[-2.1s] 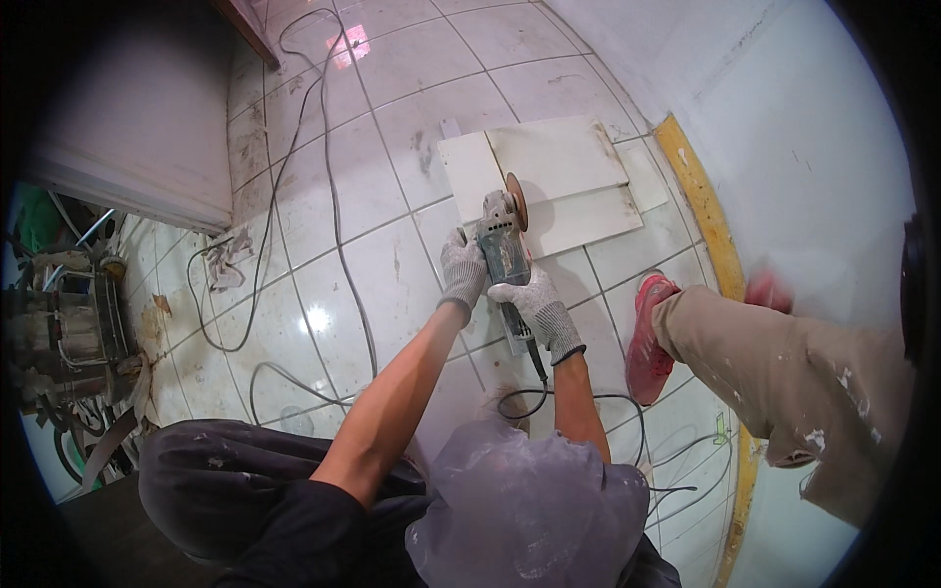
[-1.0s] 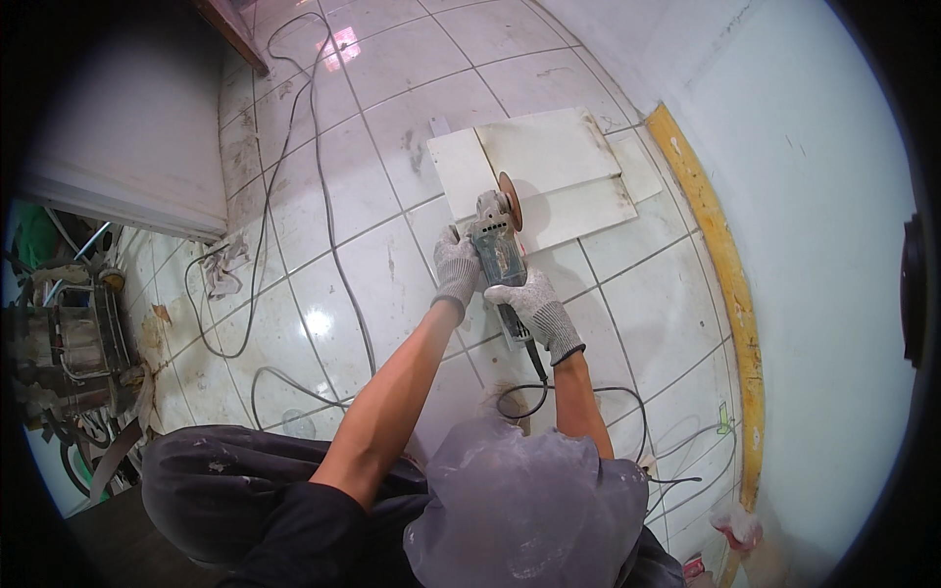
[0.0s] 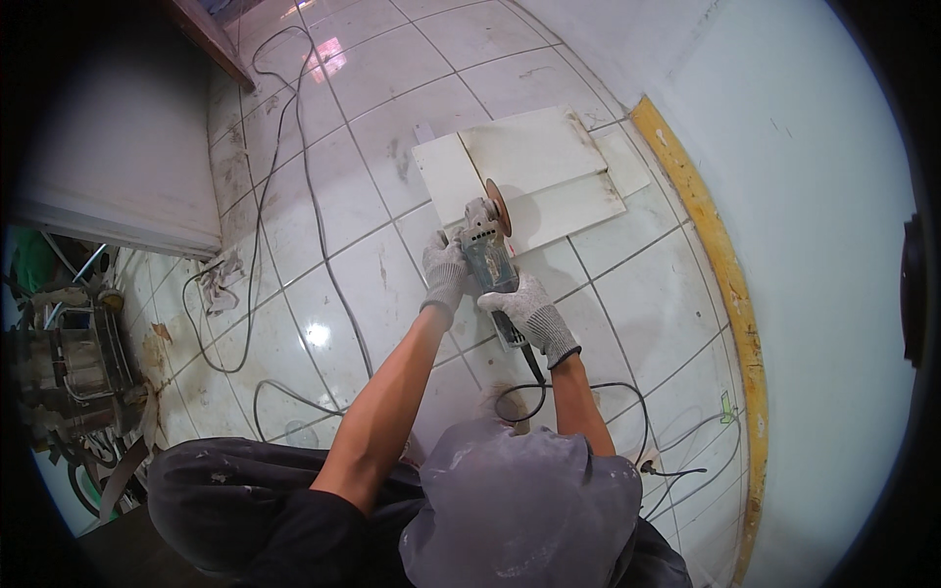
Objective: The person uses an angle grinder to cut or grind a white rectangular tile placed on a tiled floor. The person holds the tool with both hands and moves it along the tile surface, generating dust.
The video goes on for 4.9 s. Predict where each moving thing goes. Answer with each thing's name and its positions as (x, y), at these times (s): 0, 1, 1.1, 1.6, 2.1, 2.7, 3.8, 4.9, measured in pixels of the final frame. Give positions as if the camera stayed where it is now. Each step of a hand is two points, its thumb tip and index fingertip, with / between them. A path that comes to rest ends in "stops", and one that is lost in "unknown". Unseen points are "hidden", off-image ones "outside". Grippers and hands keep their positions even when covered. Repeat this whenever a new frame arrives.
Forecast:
teal angle grinder: (488, 253) (490, 260) (489, 261) (490, 263) (492, 267) (499, 272) (486, 259) (492, 264)
right hand: (484, 304)/(498, 288) (483, 308)/(497, 289) (483, 308)/(496, 288) (485, 310)/(500, 287) (488, 316)/(504, 291) (494, 321)/(507, 302) (480, 305)/(497, 279) (483, 311)/(500, 285)

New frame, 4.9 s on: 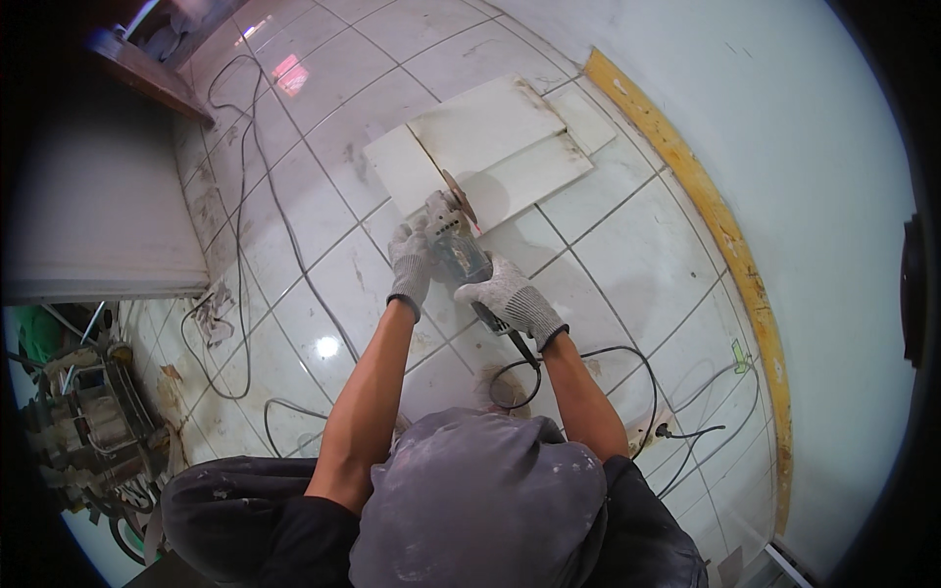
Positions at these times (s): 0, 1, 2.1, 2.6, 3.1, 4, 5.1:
teal angle grinder: (460, 247) (463, 249) (465, 253) (467, 255) (469, 258) (473, 264) (478, 273)
right hand: (457, 296)/(475, 266) (465, 299)/(482, 273) (466, 303)/(482, 278) (468, 304)/(483, 282) (469, 309)/(484, 285) (475, 317)/(489, 291) (479, 325)/(493, 297)

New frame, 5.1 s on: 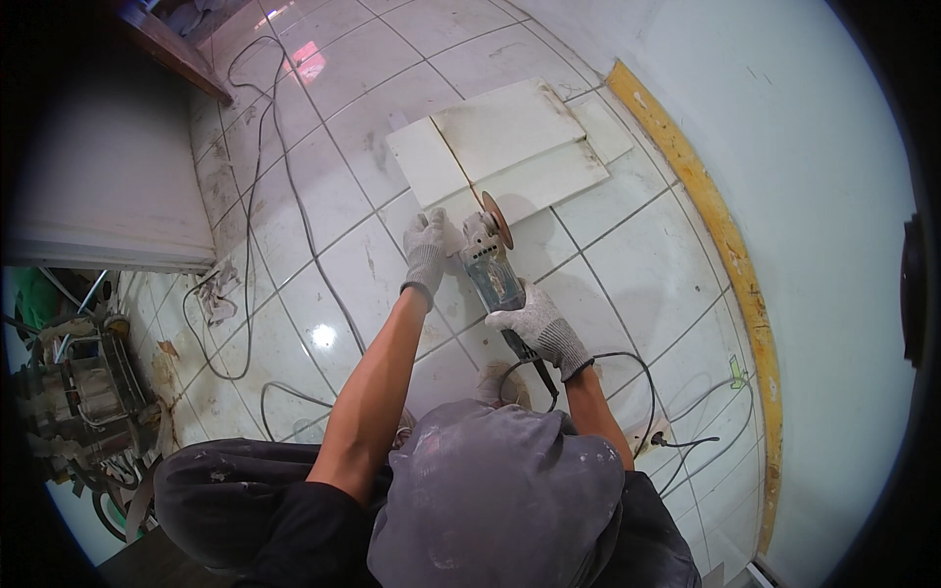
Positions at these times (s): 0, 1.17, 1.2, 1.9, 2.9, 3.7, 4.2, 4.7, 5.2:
teal angle grinder: (491, 270) (573, 222) (575, 223) (566, 236) (479, 245) (599, 231) (603, 227) (551, 230) (466, 241)
left hand: (440, 206)/(442, 220) (436, 208)/(438, 223) (435, 209)/(438, 223) (426, 206)/(433, 217) (430, 213)/(439, 223) (425, 210)/(432, 218) (425, 216)/(435, 226) stops
right hand: (490, 321)/(504, 295) (556, 265)/(563, 252) (558, 267)/(564, 253) (550, 282)/(557, 261) (472, 292)/(487, 269) (582, 274)/(588, 258) (588, 270)/(593, 254) (540, 269)/(547, 252) (463, 288)/(474, 266)

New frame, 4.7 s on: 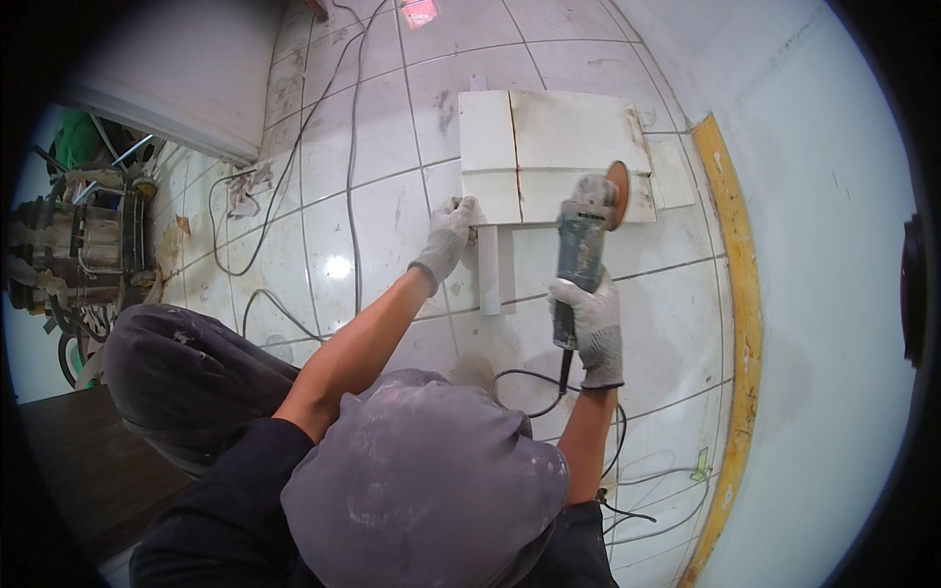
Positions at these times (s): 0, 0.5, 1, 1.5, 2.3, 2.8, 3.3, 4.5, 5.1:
teal angle grinder: (581, 248) (495, 227) (497, 232) (499, 238) (500, 239) (503, 241) (502, 243) (505, 254) (503, 254)
right hand: (555, 282)/(569, 268) (474, 270)/(495, 254) (476, 271)/(495, 257) (478, 275)/(501, 263) (480, 278)/(503, 263) (479, 279)/(503, 263) (479, 280)/(505, 267) (482, 291)/(508, 278) (482, 291)/(503, 277)

